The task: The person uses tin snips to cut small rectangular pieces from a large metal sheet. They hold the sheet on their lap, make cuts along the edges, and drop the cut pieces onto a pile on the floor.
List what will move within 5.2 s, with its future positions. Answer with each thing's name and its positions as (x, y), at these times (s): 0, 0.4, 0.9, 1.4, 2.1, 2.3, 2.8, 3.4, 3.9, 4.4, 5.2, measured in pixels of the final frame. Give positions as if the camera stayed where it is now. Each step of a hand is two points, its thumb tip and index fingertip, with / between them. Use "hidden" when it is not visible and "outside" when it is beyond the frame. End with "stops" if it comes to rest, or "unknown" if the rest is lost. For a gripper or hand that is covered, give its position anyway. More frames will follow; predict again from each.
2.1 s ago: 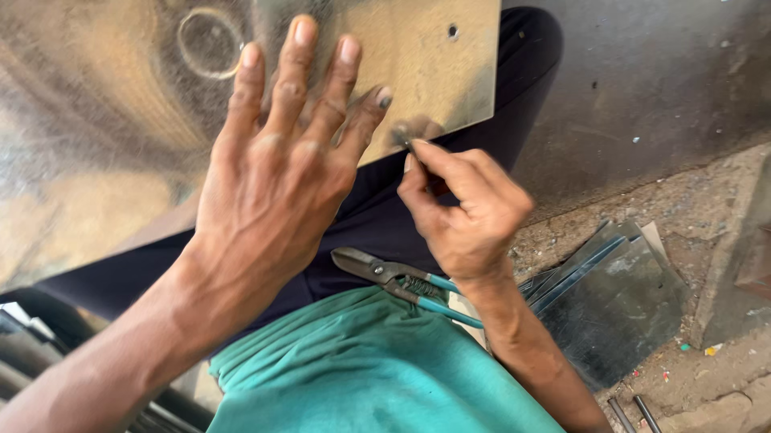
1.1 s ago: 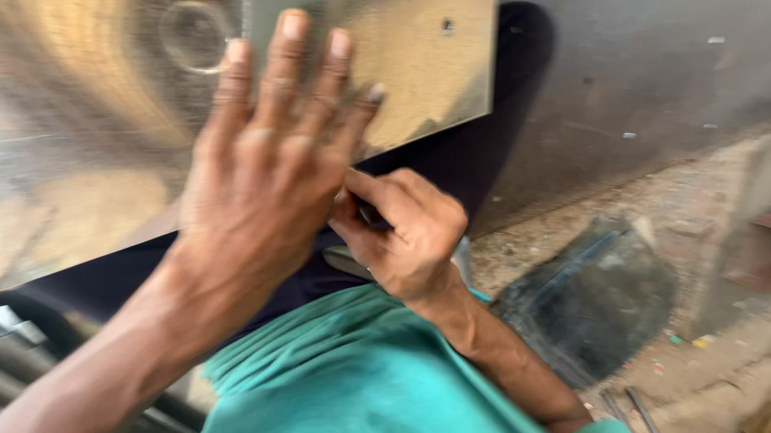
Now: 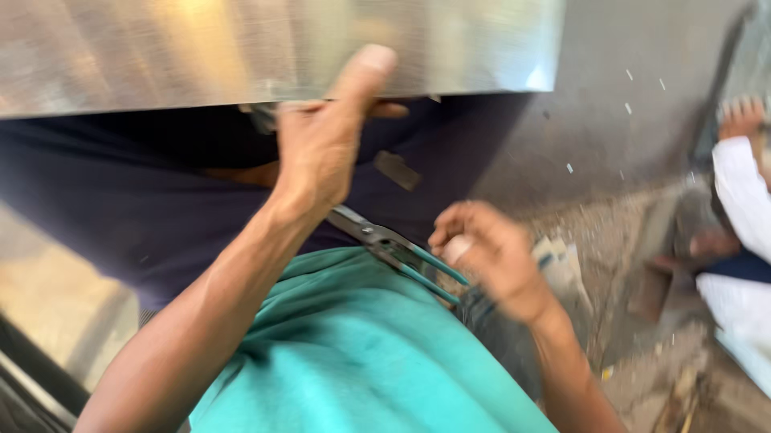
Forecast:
large shiny metal sheet: (277, 51) (119, 146) (138, 131) (134, 128) (199, 2) outside outside outside outside outside outside
teal-handled tin snips: (388, 247) (400, 250) (352, 204) (340, 198) (375, 164) (379, 147) (378, 145) (379, 124) (396, 106) (451, 178) (424, 94)
left hand: (372, 71)/(372, 59) outside (210, 229)/(231, 196) (209, 236)/(236, 218) (335, 73)/(336, 64) (346, 55)/(349, 49) (338, 57)/(343, 54) (347, 73)/(351, 71) (349, 100)/(360, 98) (338, 24)/(347, 21) (430, 9)/(427, 8)
right hand: (437, 269)/(427, 233) (428, 296)/(441, 273) (398, 271)/(365, 239) (393, 266)/(375, 242) (357, 253)/(335, 204) (359, 219)/(342, 176) (354, 220)/(333, 164) (346, 180)/(338, 172) (365, 165)/(371, 153) (410, 235)/(406, 221) (387, 160)/(372, 127)

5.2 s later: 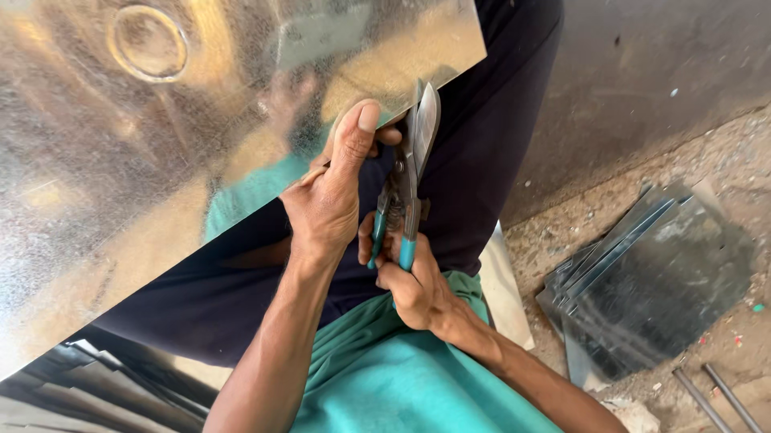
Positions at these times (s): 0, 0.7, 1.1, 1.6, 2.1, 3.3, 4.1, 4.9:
large shiny metal sheet: (181, 126) (115, 221) (127, 273) (87, 314) (106, 267) (153, 192) (147, 235) (149, 246)
teal-handled tin snips: (407, 180) (442, 263) (367, 279) (342, 284) (377, 264) (387, 234) (371, 195) (401, 201)
left hand: (364, 134)/(370, 113) (229, 259)/(234, 236) (240, 359)/(201, 320) (215, 387)/(182, 354) (192, 351)/(169, 334) (84, 283)/(105, 258) (207, 239)/(222, 215) (226, 193)/(247, 167)
right hand: (385, 276)/(363, 244) (450, 321)/(423, 283) (432, 331)/(386, 292) (394, 317)/(402, 299) (436, 307)/(413, 290) (413, 300)/(393, 279) (427, 259)/(417, 242) (434, 233)/(441, 220)

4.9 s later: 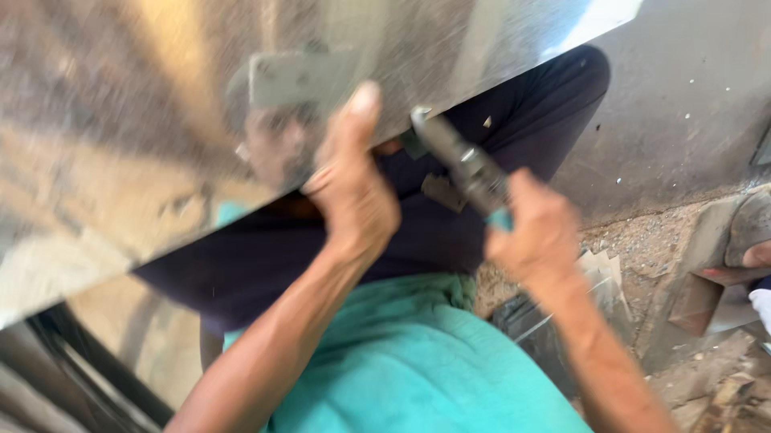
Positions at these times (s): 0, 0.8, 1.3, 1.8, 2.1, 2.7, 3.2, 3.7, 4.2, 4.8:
large shiny metal sheet: (241, 102) (235, 100) (72, 189) (25, 222) (48, 214) (132, 159) (24, 215) (73, 140) (194, 78) (209, 99)
teal-handled tin snips: (467, 168) (442, 223) (256, 313) (192, 303) (213, 261) (360, 175) (375, 218) (419, 284) stops
small notched metal marking gauge: (442, 192) (442, 192) (442, 192) (442, 192) (442, 192) (442, 192) (442, 192) (442, 192) (432, 165) (418, 128)
left hand: (374, 74)/(382, 64) outside (107, 242)/(128, 219) (89, 270)/(107, 240) (50, 272)/(74, 242) (337, 136)/(334, 97) (250, 121)/(256, 107) (16, 313)/(14, 320) (307, 179)/(315, 177) (344, 161)/(357, 187)
right hand: (485, 209)/(498, 197) (466, 259)/(455, 248) (406, 293)/(370, 265) (371, 269)/(349, 249) (384, 227)/(382, 218) (372, 261)/(370, 252) (444, 237)/(451, 227) (420, 196)/(430, 159) (409, 157)/(428, 151) (421, 123)/(411, 114)

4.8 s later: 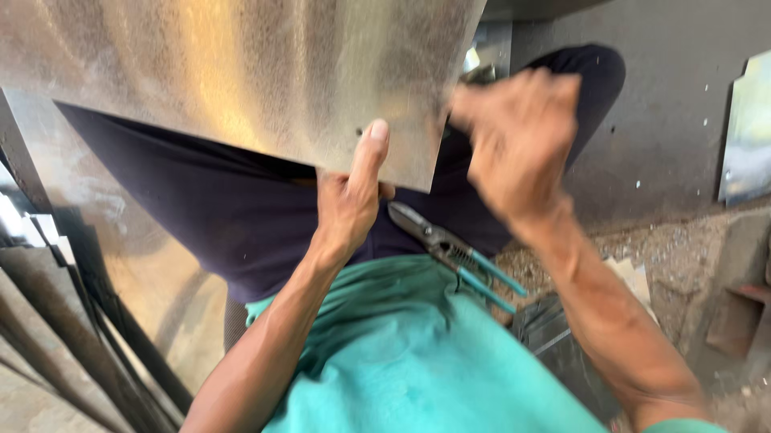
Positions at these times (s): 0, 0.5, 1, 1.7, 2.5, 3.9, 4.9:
large shiny metal sheet: (265, 75) (257, 69) (270, 65) (349, 30) (423, 2) (220, 50) (257, 56)
teal-handled tin snips: (448, 250) (448, 250) (448, 250) (452, 247) (525, 147) (344, 210) (321, 156)
small notched metal marking gauge: (453, 102) (463, 82) (472, 65) (487, 188) stops
rectangular metal strip: hidden hidden hidden hidden hidden (237, 209) (208, 191)
left hand: (382, 136)/(391, 163) (381, 123)/(386, 118) (386, 121)/(397, 144) (426, 105)/(428, 112) (529, 65)/(520, 50) (234, 222)/(247, 217) (226, 194)/(222, 188)
right hand: (458, 93)/(449, 84) (488, 121)/(474, 106) (487, 78)/(475, 73) (495, 285)/(492, 270) (513, 218)/(492, 190) (407, 257)/(389, 236) (408, 208)/(396, 199)

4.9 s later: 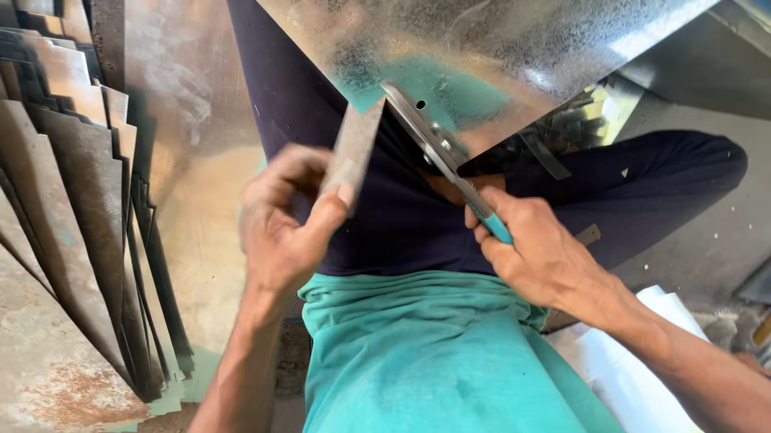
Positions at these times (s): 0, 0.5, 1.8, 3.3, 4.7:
large shiny metal sheet: (470, 54) (436, 74) (509, 11) (430, 63) outside
teal-handled tin snips: (446, 162) (534, 207) (500, 207) (471, 187) (449, 266)
left hand: (369, 163)/(366, 156) (416, 185)/(408, 145) (555, 123)/(553, 113) (411, 147)/(401, 147) outside
right hand: (494, 239)/(481, 227) (562, 264)/(533, 231) (486, 268)/(474, 220) (495, 244)/(482, 230) (697, 194)/(671, 173)

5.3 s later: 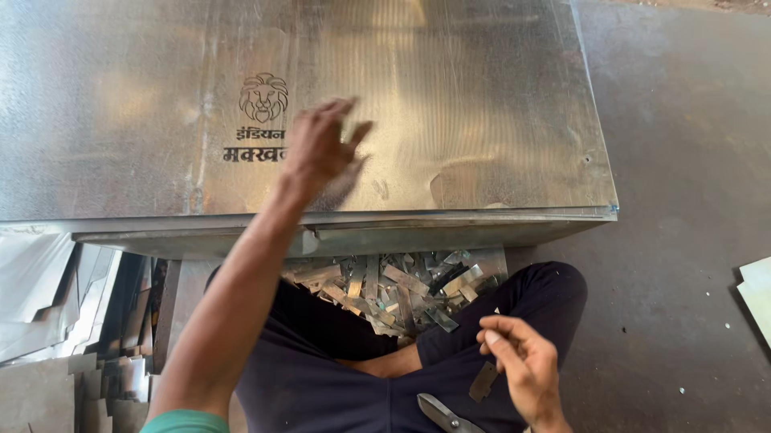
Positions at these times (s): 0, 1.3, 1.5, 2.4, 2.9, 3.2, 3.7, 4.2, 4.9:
large shiny metal sheet with lion logo: (325, 108) (411, 238) (417, 233) (422, 241) (417, 241) (418, 242) (399, 257) (333, 300) (328, 299)
teal-handled tin snips: (446, 417) (446, 417) (446, 417) (446, 417) (446, 417) (446, 417) (451, 423) (519, 396) (456, 368)
small notched metal marking gauge: (483, 381) (546, 347) (563, 317) (531, 314) (519, 327) (511, 335) (496, 350) stops
left hand: (377, 126)/(357, 95) (446, 324)/(496, 279) (456, 275)/(515, 257) (457, 274)/(504, 258) (468, 277)/(509, 253) (464, 273)/(505, 258) (478, 282)/(467, 274) (307, 371)/(306, 333) (415, 349)/(445, 370)
right hand: (495, 335)/(486, 322) (550, 356)/(559, 344) (569, 330)/(575, 322) (543, 336)/(542, 321) (493, 292)/(498, 290) (517, 299)/(517, 300) outside/(495, 415) outside outside

